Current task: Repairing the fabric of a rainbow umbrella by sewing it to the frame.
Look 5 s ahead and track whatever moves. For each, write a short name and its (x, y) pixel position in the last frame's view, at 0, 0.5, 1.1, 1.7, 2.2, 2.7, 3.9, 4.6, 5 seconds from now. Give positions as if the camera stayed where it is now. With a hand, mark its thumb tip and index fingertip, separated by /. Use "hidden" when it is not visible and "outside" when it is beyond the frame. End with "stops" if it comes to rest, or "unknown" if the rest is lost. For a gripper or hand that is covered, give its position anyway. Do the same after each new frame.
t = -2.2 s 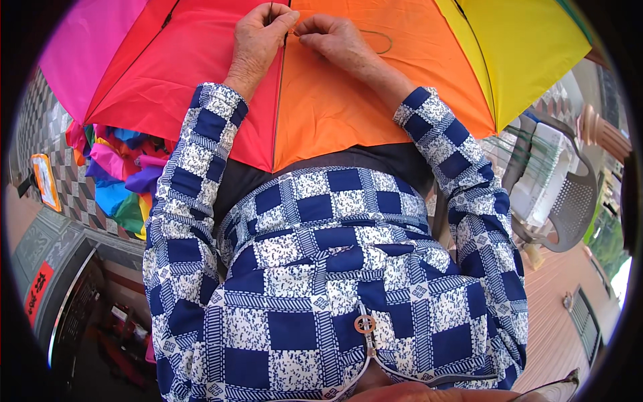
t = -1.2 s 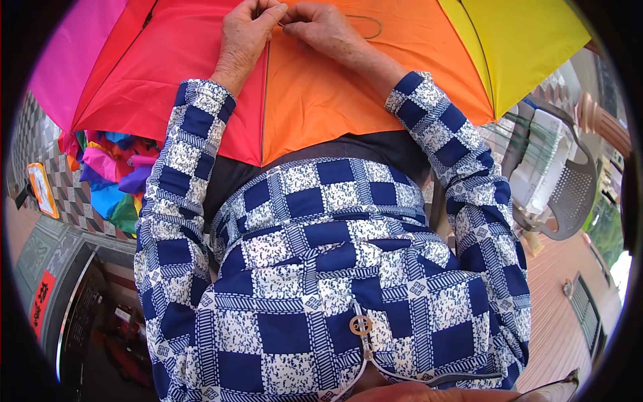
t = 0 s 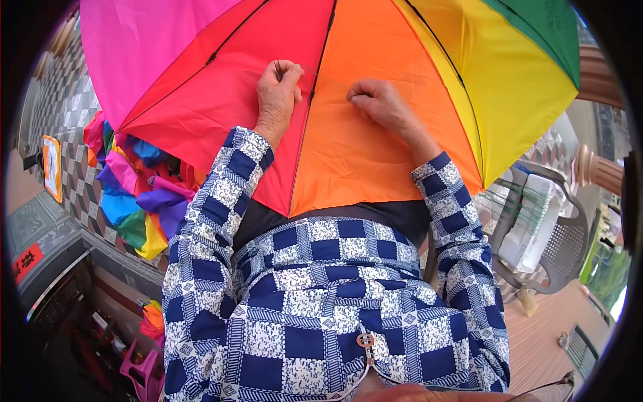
small black thread snips: (278, 71) (285, 75) (282, 71) (278, 76) (287, 71) (311, 73) (296, 81) (299, 85) (282, 95)
sewing needle with green thread: (348, 98) (335, 95) (311, 79) (331, 70) (406, 87) (377, 71) (419, 65) (507, 90) (392, 69)
left hand: (298, 65)/(296, 71) (306, 70)/(302, 76) (303, 66)/(300, 70) (295, 63)/(293, 68) (306, 71)/(305, 79) (333, 71)/(333, 77) (305, 50)/(312, 57) (317, 90)/(316, 90) (301, 78)/(302, 79)
right hand: (354, 99)/(352, 101) (344, 92)/(341, 92) (316, 84)/(313, 84) (337, 67)/(331, 69) (414, 87)/(409, 91) (385, 70)/(377, 74) (425, 69)/(418, 71) (512, 93)/(507, 89) (400, 71)/(389, 71)

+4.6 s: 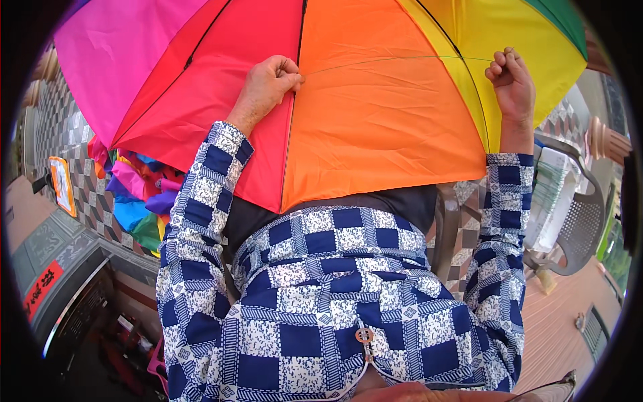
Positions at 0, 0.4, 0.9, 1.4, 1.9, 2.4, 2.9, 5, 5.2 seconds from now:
open rainbow umbrella: (318, 58) (312, 52) (312, 52) (312, 52) (312, 52) (312, 52) (310, 63) (307, 65) (306, 66)
small black thread snips: (278, 73) (261, 86) (253, 86) (256, 87) (267, 76) (272, 74) (279, 74) (287, 84) (289, 84)
sewing needle with green thread: (505, 52) (368, 41) (277, 73) (280, 71) (295, 75) (321, 65) (479, 44) (500, 52) (502, 52)
left hand: (298, 75)/(297, 75) (277, 67)/(279, 67) (261, 60)/(264, 58) (262, 62)/(266, 59) (290, 74)/(291, 73) (287, 73)/(284, 84) (289, 72)/(280, 77) (288, 86)/(284, 80) (289, 86)/(286, 79)
right hand: (511, 56)/(504, 52) (376, 43)/(366, 45) (280, 77)/(281, 80) (285, 77)/(285, 81) (294, 76)/(294, 79) (323, 63)/(323, 60) (481, 44)/(471, 39) (505, 55)/(498, 49) (506, 57)/(499, 50)

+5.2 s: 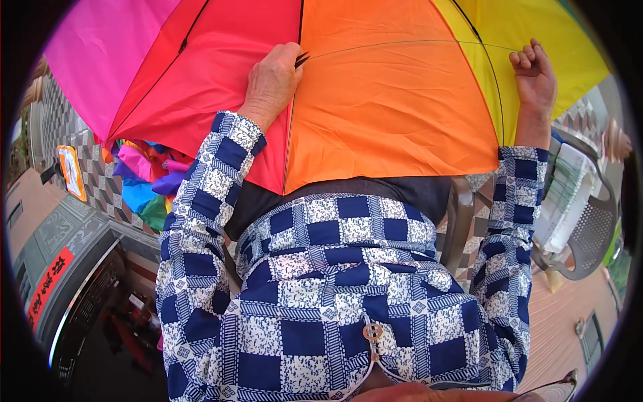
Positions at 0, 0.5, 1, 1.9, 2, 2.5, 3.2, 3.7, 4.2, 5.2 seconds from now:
open rainbow umbrella: (318, 42) (319, 41) (319, 38) (319, 38) (319, 38) (319, 38) (306, 14) (322, 30) (310, 49) (307, 62)
small black thread snips: (300, 60) (306, 58) (307, 57) (303, 63) (304, 62) (308, 56) (186, 67) (187, 74) (186, 65) (289, 12)
sewing needle with green thread: (532, 43) (540, 44) hidden hidden hidden hidden (430, 115) (460, 148) (453, 139) (340, 9)
left hand: (300, 63)/(297, 55) (304, 62)/(300, 55) (304, 63)/(300, 56) (298, 68)/(290, 65) (299, 67)/(291, 66) (301, 63)/(295, 64) (189, 74)/(171, 62) (179, 81)/(172, 79) (194, 69)/(184, 70) (310, 10)/(314, 13)

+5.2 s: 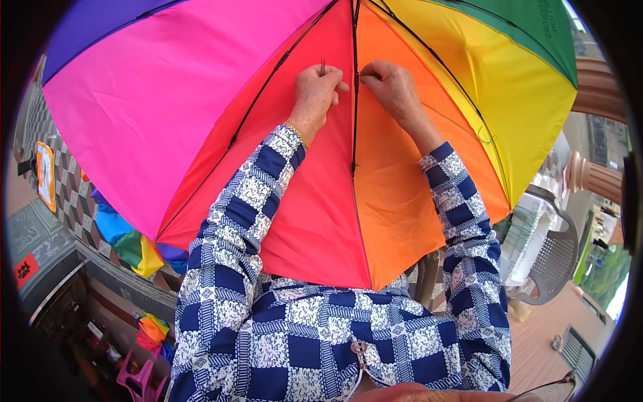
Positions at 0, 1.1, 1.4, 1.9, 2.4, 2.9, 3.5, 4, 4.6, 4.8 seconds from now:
small black thread snips: (323, 69) (310, 69) (318, 71) (328, 69) (319, 70) (319, 69) (321, 65) (323, 61) (334, 59) (316, 64)
sewing needle with green thread: (360, 75) (342, 65) (348, 67) (359, 73) (475, 68) (450, 79) (366, 67) (355, 62) (359, 66) (345, 63)
left hand: (339, 72)/(341, 75) (334, 64)/(331, 69) (339, 64)/(336, 71) (347, 62)/(345, 68) (337, 67)/(335, 74) (338, 66)/(338, 71) (343, 63)/(342, 67) (342, 60)/(342, 65) (353, 58)/(351, 64) (338, 58)/(336, 66)
right hand: (367, 78)/(366, 77) (371, 74)/(373, 65) (379, 77)/(380, 69) (372, 74)/(372, 67) (490, 77)/(485, 74) (461, 80)/(456, 74) (373, 69)/(374, 68) (363, 62)/(360, 60) (364, 68)/(363, 64) (375, 76)/(377, 72)

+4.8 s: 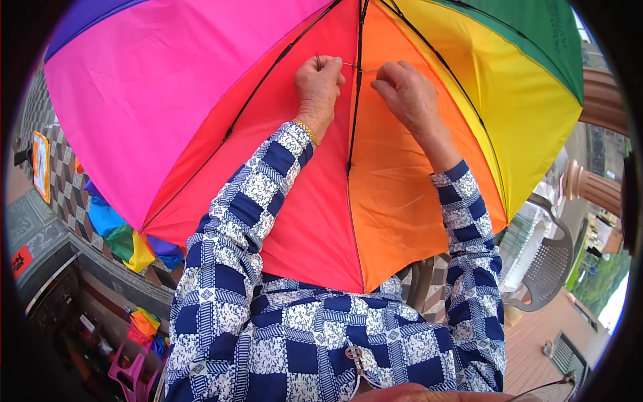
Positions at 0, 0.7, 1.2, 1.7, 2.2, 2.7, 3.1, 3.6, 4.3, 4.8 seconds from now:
small black thread snips: (318, 63) (329, 61) (337, 60) (345, 59) (338, 59) (335, 59) hidden hidden (340, 58) (337, 58)
sewing needle with green thread: (348, 64) (349, 64) (363, 65) (371, 66) (364, 65) (361, 64) hidden hidden (366, 63) (364, 64)
left hand: (341, 59)/(339, 67) (340, 59)/(338, 68) (354, 58)/(353, 67) (362, 61)/(360, 68) (359, 60)/(357, 68) (357, 59)/(355, 68) unknown
right hand: (376, 79)/(378, 74) (377, 87)/(379, 87) (377, 88)/(379, 88) (382, 69)/(384, 70) (382, 85)/(382, 86) (387, 82)/(390, 83) (390, 73)/(391, 71) (386, 88)/(386, 87) (379, 68)/(377, 64) (384, 71)/(384, 72)

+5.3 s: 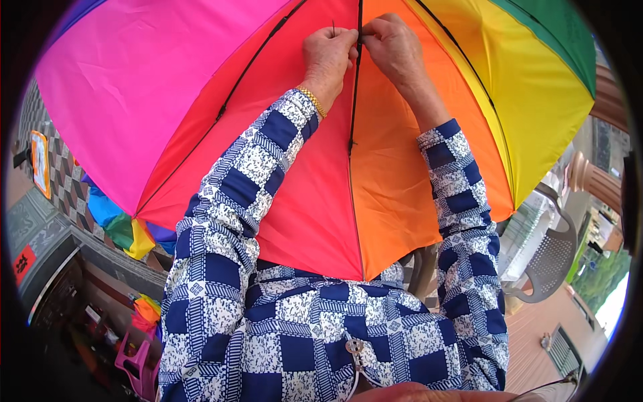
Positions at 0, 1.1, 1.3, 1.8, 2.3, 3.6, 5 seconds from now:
open rainbow umbrella: (348, 96) (348, 96) (348, 96) (359, 91) stops
small black thread snips: (333, 31) (325, 35) (323, 36) (347, 44) (347, 44) (339, 36) (344, 33)
sewing needle with green thread: (362, 36) (386, 45) (419, 55) (546, 85) (558, 72) (571, 101) (402, 53)
left hand: (358, 32)/(356, 40) (351, 35)/(348, 42) (347, 36)/(344, 42) (364, 45)/(345, 39) (359, 48)/(354, 43) (362, 44)/(351, 51) (374, 22)/(370, 27)
right hand: (369, 36)/(368, 33) (393, 45)/(393, 45) (426, 56)/(425, 57) (555, 94)/(552, 90) (552, 79)/(544, 69) (574, 106)/(568, 97) (410, 54)/(406, 49)

